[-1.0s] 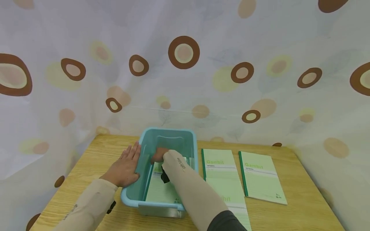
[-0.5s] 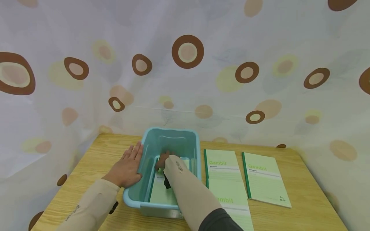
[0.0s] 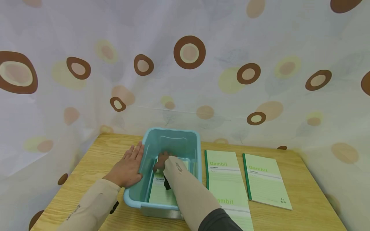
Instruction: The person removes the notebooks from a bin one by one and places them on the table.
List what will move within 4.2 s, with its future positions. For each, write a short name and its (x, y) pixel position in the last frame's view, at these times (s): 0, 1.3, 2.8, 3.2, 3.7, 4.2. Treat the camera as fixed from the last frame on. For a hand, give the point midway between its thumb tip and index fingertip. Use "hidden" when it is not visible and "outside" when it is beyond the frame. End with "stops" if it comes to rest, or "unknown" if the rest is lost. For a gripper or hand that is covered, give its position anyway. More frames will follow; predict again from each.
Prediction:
light green notebook: (167, 184) (169, 181) (171, 164) (190, 149) (257, 174) (279, 212)
right hand: (162, 162) (158, 157) (161, 131) (182, 111) (241, 135) (255, 175)

